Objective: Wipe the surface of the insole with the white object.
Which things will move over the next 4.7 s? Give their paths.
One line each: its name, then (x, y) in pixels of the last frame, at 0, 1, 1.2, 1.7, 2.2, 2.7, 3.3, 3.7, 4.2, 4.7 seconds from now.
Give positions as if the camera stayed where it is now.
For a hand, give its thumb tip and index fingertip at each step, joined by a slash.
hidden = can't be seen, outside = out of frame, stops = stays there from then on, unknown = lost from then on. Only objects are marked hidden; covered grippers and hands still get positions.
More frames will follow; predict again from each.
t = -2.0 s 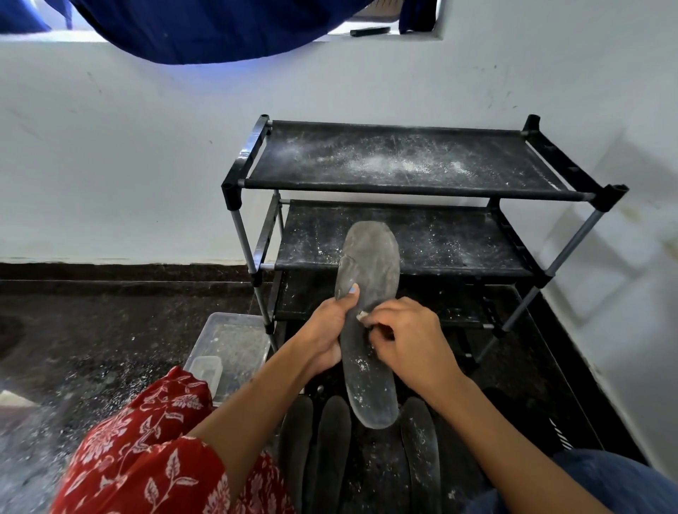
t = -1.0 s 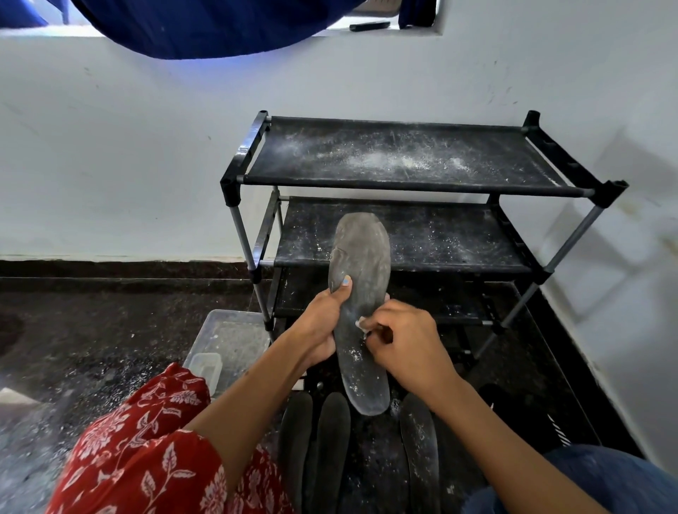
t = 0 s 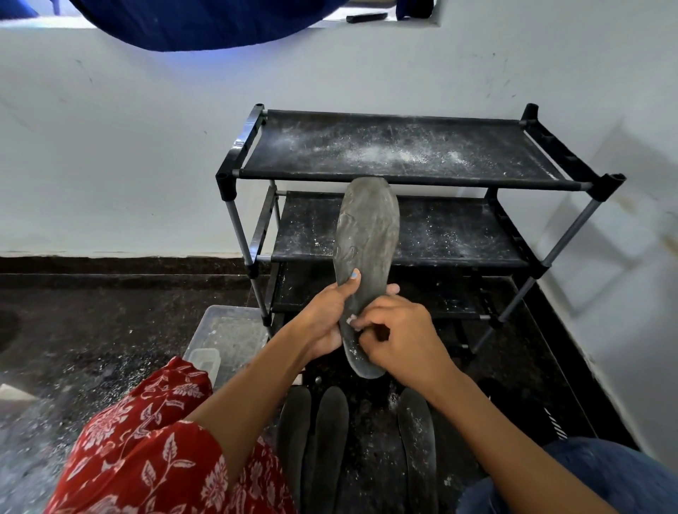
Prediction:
grey insole with ridged marks: (367, 278) (363, 267) (361, 262) (372, 247) (369, 256) (364, 244) (358, 247) (357, 249) (352, 250) (350, 250)
crumpled white wad: (352, 320) (341, 316) (343, 314) (347, 307) (352, 299) (347, 313) (339, 328) (335, 338) (338, 343) (353, 326)
left hand: (360, 272)/(387, 285) (363, 273)/(394, 295) (367, 280)/(394, 290) (361, 278)/(385, 283) (357, 270)/(378, 278) (361, 272)/(381, 285) (357, 282)/(373, 296) (354, 285)/(370, 298) stops
right hand: (366, 333)/(351, 329) (357, 324)/(343, 316) (355, 319)/(343, 317) (359, 316)/(345, 304) (367, 310)/(350, 298) (356, 320)/(347, 313) (353, 340)/(340, 338) (351, 343)/(337, 348) (350, 349)/(344, 359) (367, 340)/(354, 337)

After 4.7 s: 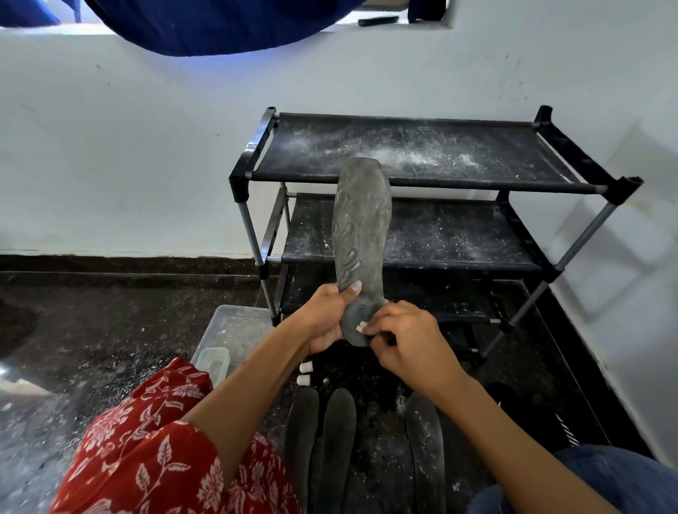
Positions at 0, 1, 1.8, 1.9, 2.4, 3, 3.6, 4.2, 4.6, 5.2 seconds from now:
grey insole with ridged marks: (360, 252) (355, 253) (373, 263) (380, 276) (359, 314) (378, 340) (368, 349) (363, 319) (376, 369) (365, 375)
crumpled white wad: (362, 327) (360, 348) (380, 327) (379, 342) (400, 291) (375, 284) (368, 297) (348, 331) (403, 281) (389, 290)
left hand: (361, 285)/(378, 297) (356, 284)/(376, 294) (373, 292)/(392, 302) (368, 276)/(393, 293) (320, 255)/(388, 281) (363, 271)/(409, 300) (360, 279)/(400, 304) (342, 267)/(388, 290) (381, 291)/(423, 334) (381, 290)/(423, 348)
right hand: (377, 342)/(363, 339) (367, 347)/(362, 348) (384, 326)/(373, 319) (382, 337)/(369, 334) (407, 293)/(406, 290) (378, 295)/(372, 283) (370, 306)/(365, 298) (351, 340)/(347, 336) (408, 278)/(405, 267) (393, 290)/(387, 285)

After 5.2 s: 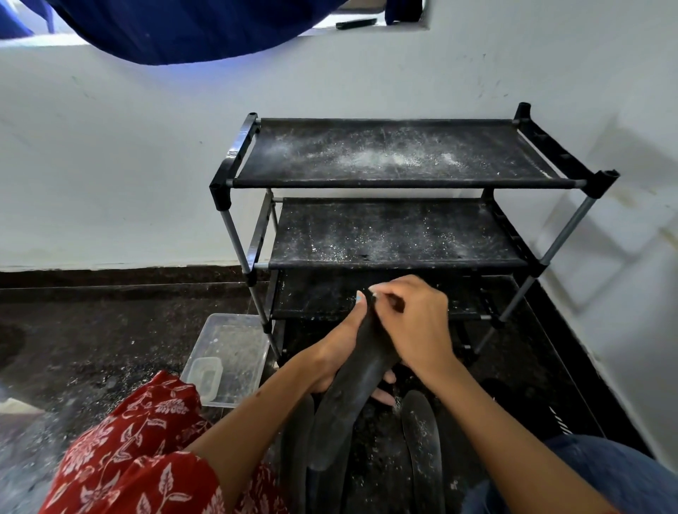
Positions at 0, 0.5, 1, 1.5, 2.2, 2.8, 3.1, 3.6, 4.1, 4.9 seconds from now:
grey insole with ridged marks: (354, 379) (355, 363) (346, 325) (344, 304) (350, 279) (374, 283) (384, 300) (383, 347) (382, 404) (376, 449)
crumpled white wad: (375, 293) (370, 291) (334, 337) (328, 341) (339, 359) (360, 367) (384, 405) (395, 409) (400, 436) (391, 504)
left hand: (367, 293)/(412, 349) (354, 286)/(399, 321) (325, 265)/(373, 288) (320, 258)/(364, 274) (323, 260)/(369, 283) (344, 269)/(389, 295) (357, 280)/(399, 304) (363, 326)/(393, 349) (370, 411)/(375, 416) (366, 477)/(371, 484)
right hand: (379, 293)/(373, 288) (370, 305)/(360, 298) (347, 345)/(336, 340) (334, 362)/(320, 357) (343, 364)/(341, 369) (366, 360)/(359, 363) (388, 400)/(380, 396) (402, 408)/(388, 402) (402, 431)/(398, 428) (388, 482)/(393, 480)

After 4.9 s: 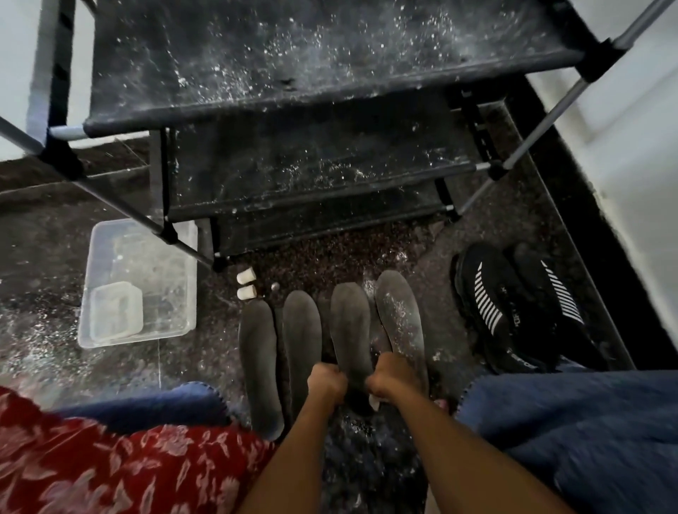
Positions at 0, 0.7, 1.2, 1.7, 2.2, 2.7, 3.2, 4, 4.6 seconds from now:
grey insole with white specks: (404, 331) (404, 331) (403, 329) (397, 330) (398, 277) (474, 250) (431, 278) (397, 302) (435, 330)
crumpled white wad: (375, 401) (398, 364) (412, 341) (403, 340) (408, 302) (535, 345) (493, 379) (580, 386) (651, 70)
left hand: (344, 377)/(351, 383) (351, 373)/(343, 367) (398, 356)/(396, 354) (389, 349)/(399, 352) (376, 287)/(391, 289) (420, 251)/(466, 261) (385, 197)/(466, 222) (292, 119)/(459, 171) (398, 161)/(535, 229)
right hand: (370, 381)/(374, 374) (404, 356)/(406, 357) (419, 339)/(427, 337) (409, 343)/(407, 343) (420, 303)/(422, 297) (554, 324)/(568, 333) (516, 357)/(506, 357) (590, 345)/(602, 333) outside

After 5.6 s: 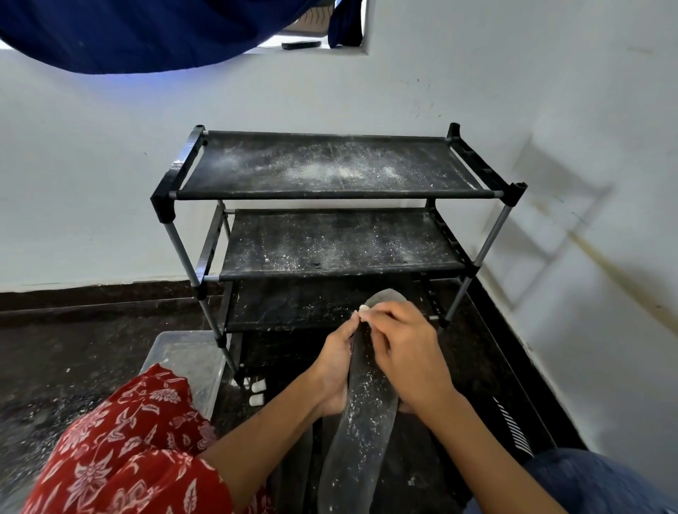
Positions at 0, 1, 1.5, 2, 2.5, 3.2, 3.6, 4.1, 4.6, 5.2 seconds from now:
grey insole with white specks: (368, 405) (364, 405) (359, 406) (359, 412) stops
crumpled white wad: (364, 311) (379, 302) (378, 304) (359, 307) (366, 311) (383, 321) (382, 312) (394, 311) (405, 306) (362, 328)
left hand: (363, 311)/(408, 340) (356, 311)/(411, 347) (352, 316)/(395, 346) (360, 312)/(408, 342) (361, 314)/(410, 350) (357, 314)/(409, 349) (360, 317)/(409, 355) (359, 316)/(410, 354) (360, 320)/(411, 354) (351, 314)/(394, 339)
right hand: (372, 326)/(363, 312) (383, 317)/(374, 304) (384, 325)/(374, 310) (370, 325)/(357, 309) (375, 322)/(368, 313) (389, 320)/(383, 315) (388, 318)/(379, 308) (402, 317)/(396, 311) (413, 305)/(404, 295) (366, 340)/(354, 333)

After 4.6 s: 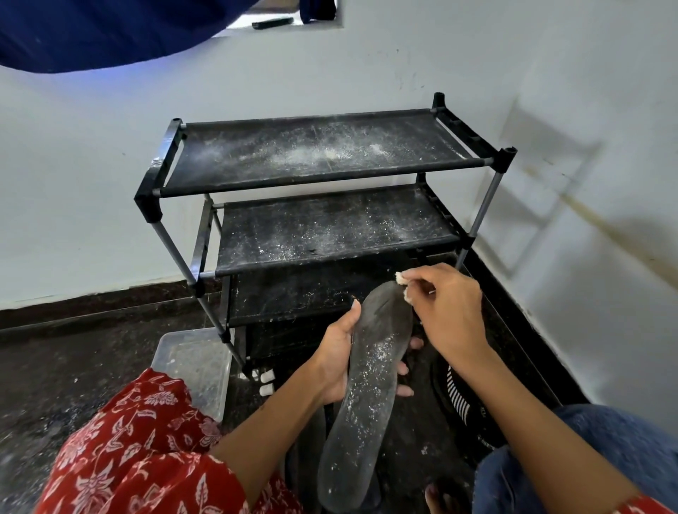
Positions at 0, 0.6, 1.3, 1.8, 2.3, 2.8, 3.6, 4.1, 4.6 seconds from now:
grey insole with white specks: (368, 394) (366, 390) (362, 383) (379, 384) (389, 372) (421, 353) (416, 345) (414, 340) (411, 335)
crumpled white wad: (404, 282) (363, 308) (347, 346) (389, 289) (388, 318) (426, 306) (436, 302) (431, 295) (429, 292)
left hand: (360, 301)/(413, 329) (350, 296)/(396, 316) (337, 292)/(388, 314) (376, 291)/(406, 306) (377, 295)/(409, 313) (407, 279)/(438, 299) (396, 273)/(426, 293) (402, 271)/(428, 290) (408, 286)/(428, 297)
right hand: (411, 281)/(402, 271) (368, 319)/(355, 313) (353, 351)/(340, 345) (398, 307)/(385, 296) (396, 320)/(386, 313) (433, 309)/(426, 304) (437, 308)/(432, 304) (439, 305)/(424, 296) (433, 302)/(425, 293)

